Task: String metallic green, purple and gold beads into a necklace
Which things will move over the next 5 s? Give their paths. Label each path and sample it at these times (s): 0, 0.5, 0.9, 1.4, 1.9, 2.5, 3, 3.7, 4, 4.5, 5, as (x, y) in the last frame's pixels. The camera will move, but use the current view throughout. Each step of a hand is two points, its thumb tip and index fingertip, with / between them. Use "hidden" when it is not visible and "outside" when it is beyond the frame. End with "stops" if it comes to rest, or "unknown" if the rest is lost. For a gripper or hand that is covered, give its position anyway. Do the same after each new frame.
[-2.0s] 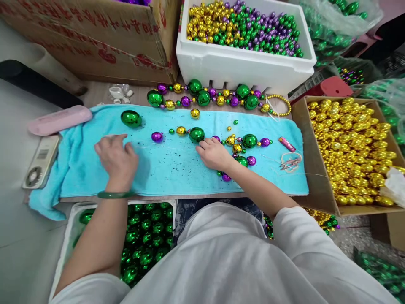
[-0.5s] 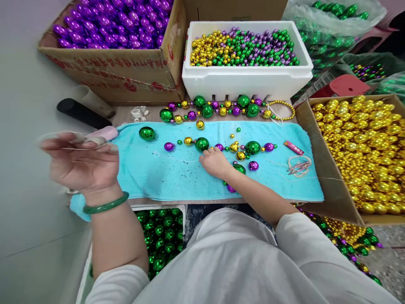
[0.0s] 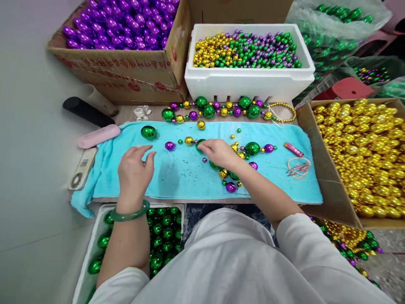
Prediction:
thin white thread: (177, 154) (213, 161) (188, 175) (178, 169) (174, 162) (173, 164) (169, 162) stops
left hand: (156, 153)/(157, 148) (204, 169)/(200, 170) (182, 169)/(183, 164) (209, 171)/(207, 173) (206, 166)/(206, 168) (199, 171)/(201, 172) (192, 173)/(199, 166) (198, 173)/(201, 170) (199, 173)/(202, 170) (199, 172)/(203, 170) (201, 173)/(205, 171)
right hand: (197, 146)/(197, 153) (230, 162)/(225, 159) (293, 170)/(291, 168) (291, 169)/(289, 169) (284, 172)/(285, 175) (200, 169)/(200, 170) (201, 166)/(201, 168) (205, 163)/(208, 164) stops

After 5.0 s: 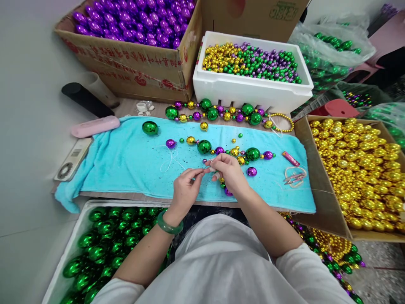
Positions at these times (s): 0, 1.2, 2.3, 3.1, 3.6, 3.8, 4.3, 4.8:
long thin beading needle: hidden (324, 177) (224, 186) (223, 177) (222, 172) stops
thin white thread: (171, 160) (251, 175) hidden hidden hidden hidden hidden hidden
small gold bead: (239, 188) (239, 188) (239, 188) (246, 173) (201, 147) stops
left hand: (203, 173)/(207, 171) (177, 175)/(187, 171) unknown
right hand: (209, 163)/(213, 164) (341, 176)/(347, 179) (250, 195)/(246, 194) (250, 202)/(246, 202) (235, 188)/(234, 189) stops

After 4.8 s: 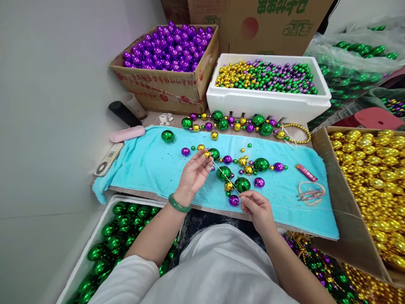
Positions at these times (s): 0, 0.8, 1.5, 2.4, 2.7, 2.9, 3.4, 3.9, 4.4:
long thin beading needle: (226, 177) (231, 173) (234, 174) (222, 178) (222, 178) (223, 178) (226, 178) stops
small gold bead: (208, 155) (240, 183) (245, 186) (235, 191) (234, 192) (234, 191) (234, 189) stops
large green bead: (224, 174) (224, 174) (213, 159) (197, 153) (197, 154) (199, 155) (212, 165) stops
left hand: (207, 156)/(206, 151) (224, 172)/(226, 162) (217, 168)/(213, 153) (189, 150)/(201, 152) (190, 151)/(199, 153) (194, 154)/(200, 154) (211, 170)/(208, 156) (213, 176)/(210, 156) (211, 179)/(207, 155)
right hand: (240, 196)/(239, 198) (242, 189)/(241, 188) (246, 190)/(246, 190) (238, 197)/(238, 198) (237, 196)/(238, 198) (237, 196)/(237, 198) (235, 192)/(236, 193) stops

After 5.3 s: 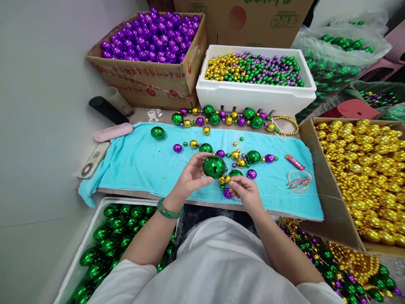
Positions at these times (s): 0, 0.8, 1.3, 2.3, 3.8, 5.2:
long thin beading needle: (212, 165) (210, 160) (207, 162) (203, 164) (206, 117) (264, 169)
small gold bead: (227, 179) (229, 179) (227, 181) (225, 180) hidden (189, 161)
large green bead: (214, 166) (219, 170) (216, 172) (213, 173) (208, 173) (190, 170)
small purple bead: hidden (191, 148) (188, 149) (187, 152) hidden (193, 180)
left hand: (212, 180)/(211, 155) (192, 147)/(194, 145) (188, 148)/(190, 144) (189, 153)/(183, 140) (217, 180)/(216, 172) (227, 182)/(228, 173)
right hand: (229, 181)/(229, 183) (229, 183)/(231, 186) (227, 184)/(229, 187) (223, 184)/(226, 188) (210, 157)/(213, 159) (254, 187)/(251, 189)

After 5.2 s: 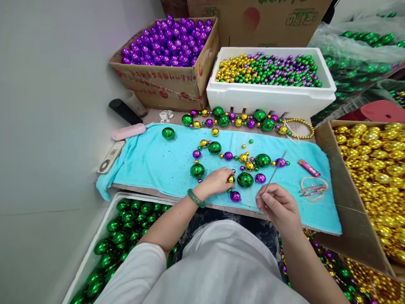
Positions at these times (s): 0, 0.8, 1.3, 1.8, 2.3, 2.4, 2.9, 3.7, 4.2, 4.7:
long thin beading needle: (273, 174) (224, 177) (224, 174) (223, 171) (240, 160) (240, 161) (229, 169) (226, 173) (241, 162) (238, 169)
thin white thread: (244, 205) (212, 190) (211, 188) (214, 192) (214, 192) (214, 192) (214, 192) (215, 190) hidden hidden
medium gold bead: (231, 180) (205, 150) (204, 150) (212, 157) (250, 181) (250, 183) (242, 186) (237, 185) (251, 181) (247, 182)
small green bead: (229, 190) (229, 190) (229, 190) (229, 190) (229, 190) (229, 190) (210, 155) (211, 156) (245, 171) (241, 173)
medium purple bead: (235, 196) (235, 196) (235, 196) (235, 196) (235, 196) (235, 196) (235, 196) (235, 196) (237, 196) (211, 157)
left hand: (234, 185)/(235, 176) (202, 148)/(203, 147) (202, 149)/(202, 149) (217, 164)/(210, 150) (224, 183)/(228, 181) (226, 189)/(232, 187) (210, 156)/(212, 153) (212, 160)/(207, 142) (240, 200)/(243, 198) (214, 159)/(214, 154)
right hand: (262, 192)/(259, 195) (239, 194)/(237, 197) (240, 193)/(238, 195) (234, 187)/(233, 188) (253, 188)/(254, 190) (252, 190)/(253, 192) (246, 193)/(246, 196) (241, 191)/(242, 196) (254, 188)/(255, 190) (251, 190)/(251, 192)

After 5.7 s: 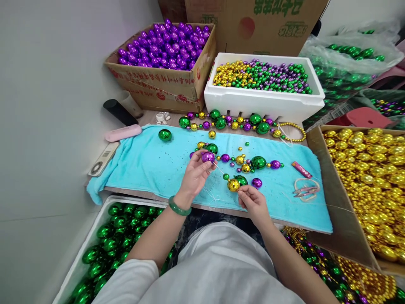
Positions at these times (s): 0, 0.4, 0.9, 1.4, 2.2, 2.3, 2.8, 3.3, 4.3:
long thin beading needle: (222, 172) (224, 174) (227, 175) (231, 182) (238, 165) (237, 165) (226, 165) (242, 148) (283, 172)
thin white thread: (212, 194) (215, 192) (218, 195) hidden hidden hidden hidden (238, 168) hidden
medium gold bead: (234, 185) (235, 186) (237, 187) (244, 194) (248, 182) (248, 183) (226, 184) (226, 188) (215, 177)
small green bead: (226, 177) (228, 178) (234, 180) (240, 187) (245, 172) (244, 173) (230, 178) hidden hidden
medium purple bead: (208, 158) (212, 160) (227, 171) (233, 180) (240, 162) (239, 163) (230, 171) (236, 186) hidden
small gold bead: (240, 149) (240, 149) (240, 149) (240, 146) (228, 139) (228, 142) (225, 162) hidden hidden
left hand: (210, 161)/(205, 152) (216, 166)/(209, 154) (220, 163)/(229, 160) (242, 150)/(244, 148) (226, 136)/(227, 138) (228, 141)/(228, 140) (227, 149)/(226, 152) (246, 147)/(243, 142) (250, 189)/(247, 175)
right hand: (237, 191)/(238, 194) (239, 191)/(240, 193) (242, 191)/(242, 194) (252, 197)/(249, 201) (253, 188)/(252, 192) (252, 189)/(252, 193) (232, 192)/(233, 189) (235, 173)/(233, 174) (285, 192)/(279, 190)

